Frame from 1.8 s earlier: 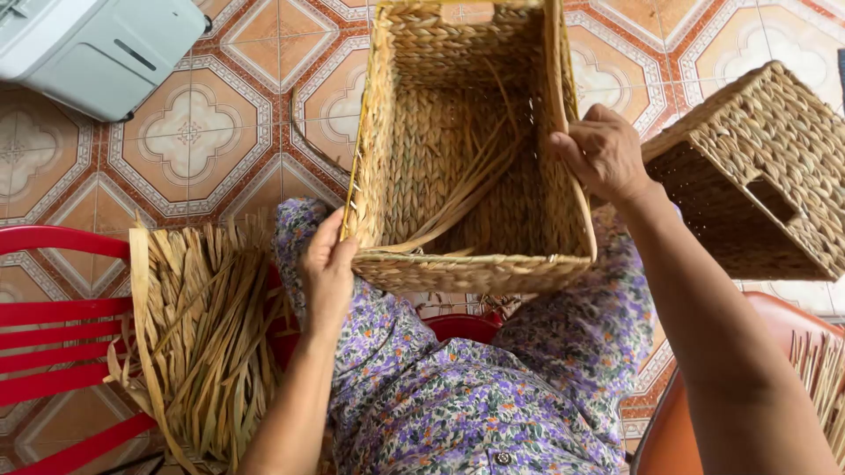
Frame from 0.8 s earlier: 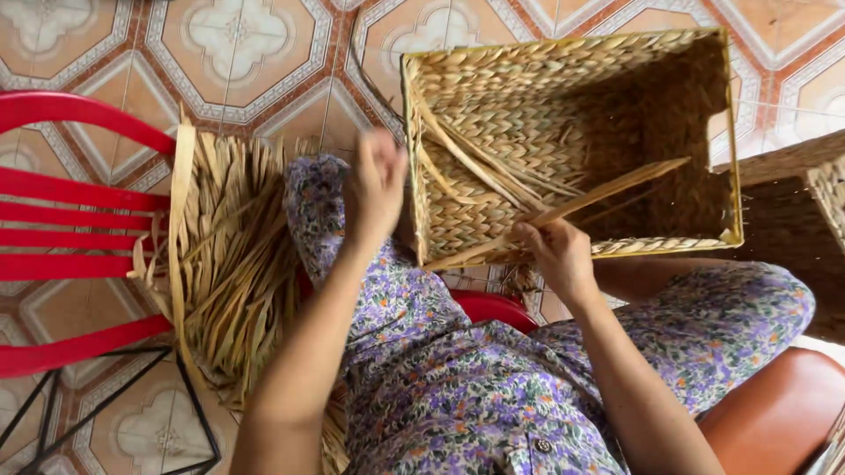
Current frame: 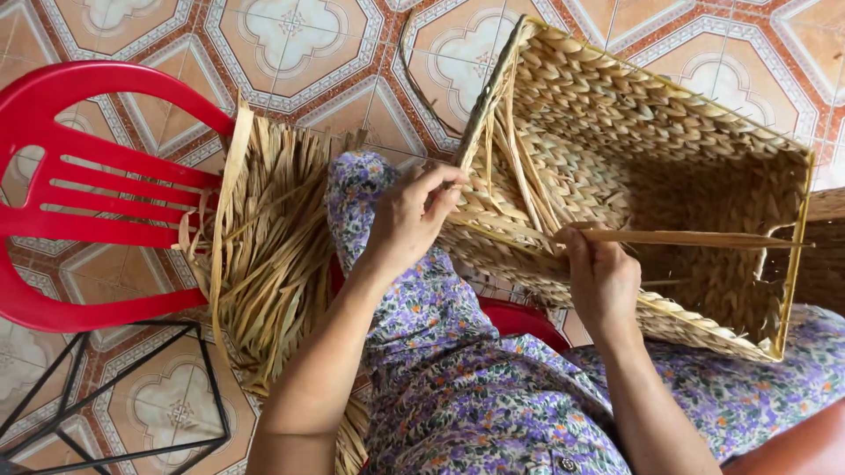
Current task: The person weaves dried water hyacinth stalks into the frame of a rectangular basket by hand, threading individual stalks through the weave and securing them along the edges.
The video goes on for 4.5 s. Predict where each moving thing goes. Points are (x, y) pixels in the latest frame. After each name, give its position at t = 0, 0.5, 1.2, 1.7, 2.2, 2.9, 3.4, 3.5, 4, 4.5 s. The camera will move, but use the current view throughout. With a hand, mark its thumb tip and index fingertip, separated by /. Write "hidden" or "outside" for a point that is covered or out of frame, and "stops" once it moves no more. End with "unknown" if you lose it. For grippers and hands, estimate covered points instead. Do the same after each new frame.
rectangular woven basket with yellow wire rim: (631, 191) (641, 184) (659, 181) stops
dried water hyacinth stalk: (621, 236) (623, 139) (563, 164) (528, 148) (519, 144) (538, 154) (544, 158) (545, 162) (443, 289) (453, 327)
left hand: (454, 193)/(461, 181) (463, 217)/(465, 200) (470, 217)/(468, 197) (466, 215)/(458, 194) (450, 212)/(458, 193) (462, 214)/(465, 193) (457, 210)/(461, 193) (449, 213)/(458, 196) (461, 203)/(462, 192) (459, 206)/(457, 197)
right hand: (571, 231)/(567, 235) (672, 123)/(701, 100) (576, 122)/(553, 140) (540, 130)/(517, 144) (512, 148)/(497, 165) (504, 157)/(493, 176) (466, 231)/(472, 209) (467, 224)/(470, 212) (437, 378)/(425, 374) (458, 311)/(441, 298)

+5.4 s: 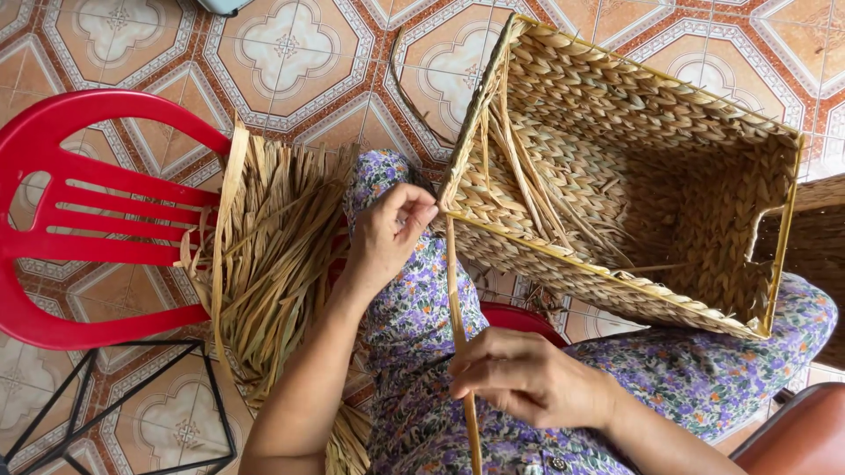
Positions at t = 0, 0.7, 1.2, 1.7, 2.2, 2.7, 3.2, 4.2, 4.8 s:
dried water hyacinth stalk: (458, 330) (454, 303) (465, 304) (462, 315) (467, 318) (521, 161) (524, 117) (464, 199) (443, 267)
left hand: (435, 209)/(429, 206) (443, 225)/(452, 228) (445, 230)/(448, 228) (443, 227)/(445, 236) (442, 236)/(447, 238) (445, 212)/(445, 206) (450, 218)/(448, 204) (451, 215)/(445, 209) (452, 208)/(441, 201)
right hand: (476, 396)/(458, 397) (461, 256)/(450, 259) (457, 276)/(467, 261) (458, 284)/(447, 285) (450, 287)/(442, 272) (572, 129)/(553, 132) (615, 17)/(593, 15) (471, 195)/(465, 194) (444, 345)/(440, 359)

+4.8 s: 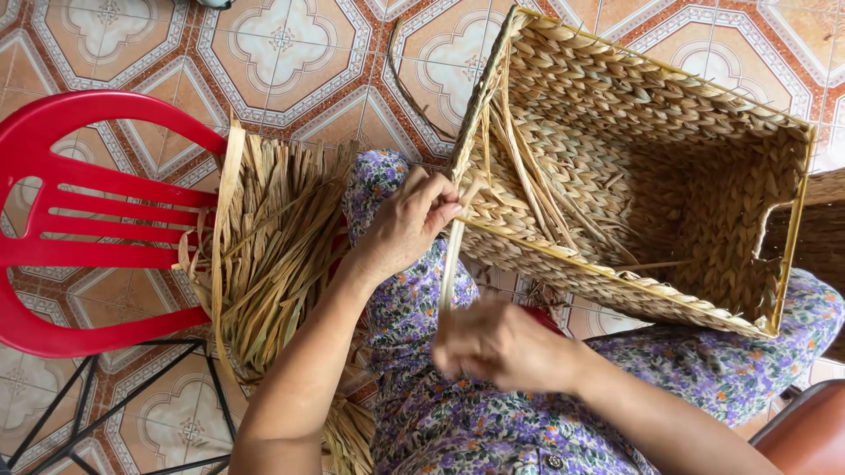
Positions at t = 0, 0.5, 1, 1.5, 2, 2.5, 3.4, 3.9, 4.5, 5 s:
dried water hyacinth stalk: (450, 270) (466, 285) (537, 180) (518, 132) (506, 158) (499, 169) (457, 246) (469, 291) (489, 249) (516, 142)
left hand: (458, 209)/(447, 202) (458, 204)/(451, 188) (455, 221)/(457, 215) (463, 223)/(459, 212) (461, 225)/(453, 214) (460, 223)/(453, 202) (464, 210)/(453, 206) (464, 207)/(450, 198) (455, 215)/(471, 212) (470, 214)/(463, 209)
right hand: (453, 352)/(449, 367) (473, 301)/(474, 289) (570, 164)/(577, 160) (565, 79)/(564, 76) (513, 131)/(500, 140) (497, 145)/(484, 157) (462, 313)/(458, 324) (474, 298)/(464, 281) (537, 295)/(531, 289) (568, 84)/(564, 79)

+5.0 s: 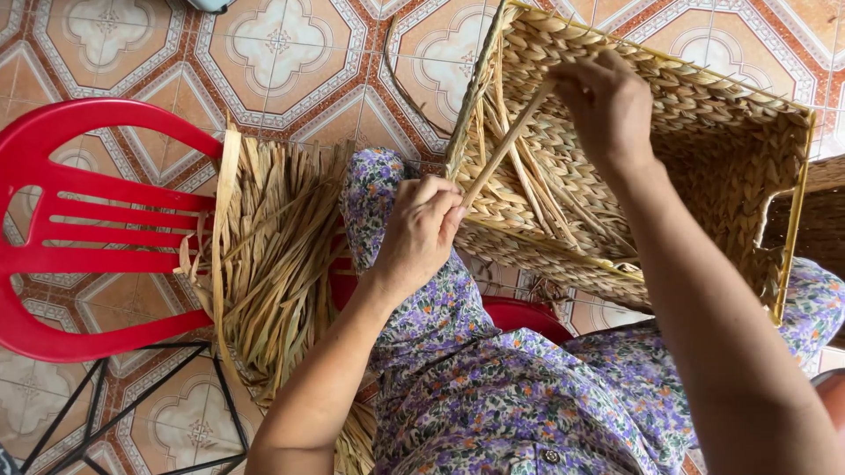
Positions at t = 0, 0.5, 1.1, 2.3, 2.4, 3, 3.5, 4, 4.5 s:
dried water hyacinth stalk: (510, 137) (496, 167) (478, 184) (505, 255) (497, 261) (526, 121) (496, 171) (491, 177) (488, 192)
left hand: (466, 212)/(459, 206) (472, 224)/(456, 206) (467, 219)/(456, 209) (468, 230)/(471, 208) (469, 224)/(470, 208) (471, 235)/(463, 217) (473, 228)/(458, 216) (473, 229)/(462, 206) (479, 217)/(463, 207)
right hand: (562, 76)/(557, 71) (501, 156)/(489, 165) (492, 194)/(504, 178) (539, 296)/(532, 294) (533, 311)/(524, 307) (538, 88)/(545, 59) (516, 148)/(507, 160) (505, 150)/(495, 159) (506, 235)/(492, 214)

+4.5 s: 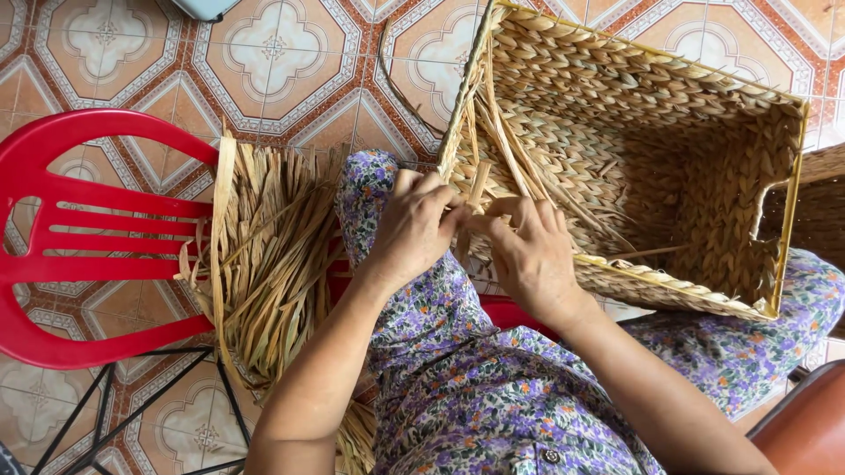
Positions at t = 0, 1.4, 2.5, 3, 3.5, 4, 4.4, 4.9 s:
dried water hyacinth stalk: (475, 191) (468, 211) (491, 175) (491, 181) (490, 184) (489, 187) (477, 279) (529, 272)
left hand: (468, 216)/(452, 207) (470, 226)/(467, 224) (477, 233)/(466, 212) (470, 229)/(459, 210) (471, 215)/(460, 211) (471, 209)/(467, 205) (474, 207)/(468, 208) (469, 224)/(465, 214)
right hand: (494, 233)/(479, 212) (488, 185)/(493, 190) (509, 145)/(497, 157) (507, 155)/(491, 169) (505, 168)/(497, 180) (481, 234)/(484, 220) (489, 361)/(484, 358) (530, 294)/(520, 284)

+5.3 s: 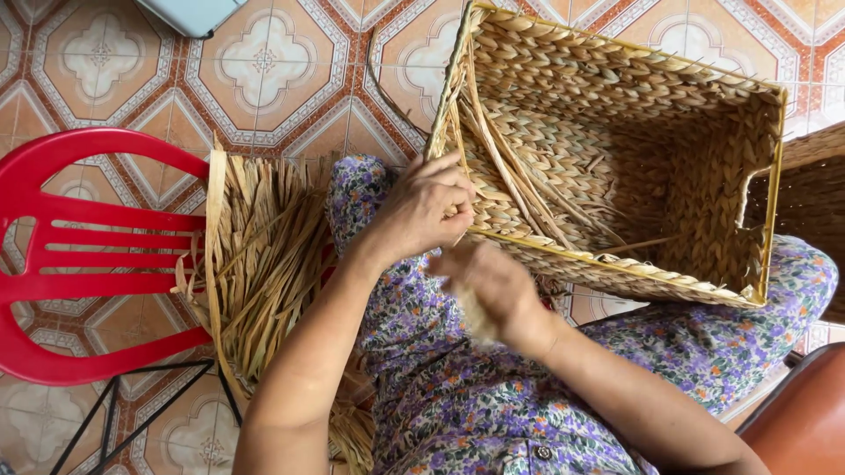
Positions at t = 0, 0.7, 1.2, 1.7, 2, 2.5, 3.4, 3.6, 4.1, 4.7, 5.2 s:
dried water hyacinth stalk: (469, 297) (486, 168) (482, 190) (480, 192) (477, 191) (480, 193) (477, 205) (473, 272) (514, 278) (494, 146) (493, 194)
left hand: (464, 214)/(458, 219) (469, 237)/(456, 219) (471, 227)/(455, 206) (469, 221)/(457, 218) (467, 218)/(454, 217) (464, 224)/(454, 212) (472, 217)/(459, 211) (472, 216)/(461, 210) (469, 231)/(472, 222) (479, 210)/(466, 214) (486, 243)/(472, 220)
right hand: (449, 289)/(436, 265) (496, 136)/(500, 125) (493, 162)/(482, 164) (489, 181)/(482, 195) (489, 189)/(485, 187) (486, 186)/(489, 180) (472, 257)/(471, 251) (482, 352)/(479, 342) (505, 301)/(494, 274) (516, 137)/(519, 91) (508, 176)/(498, 173)

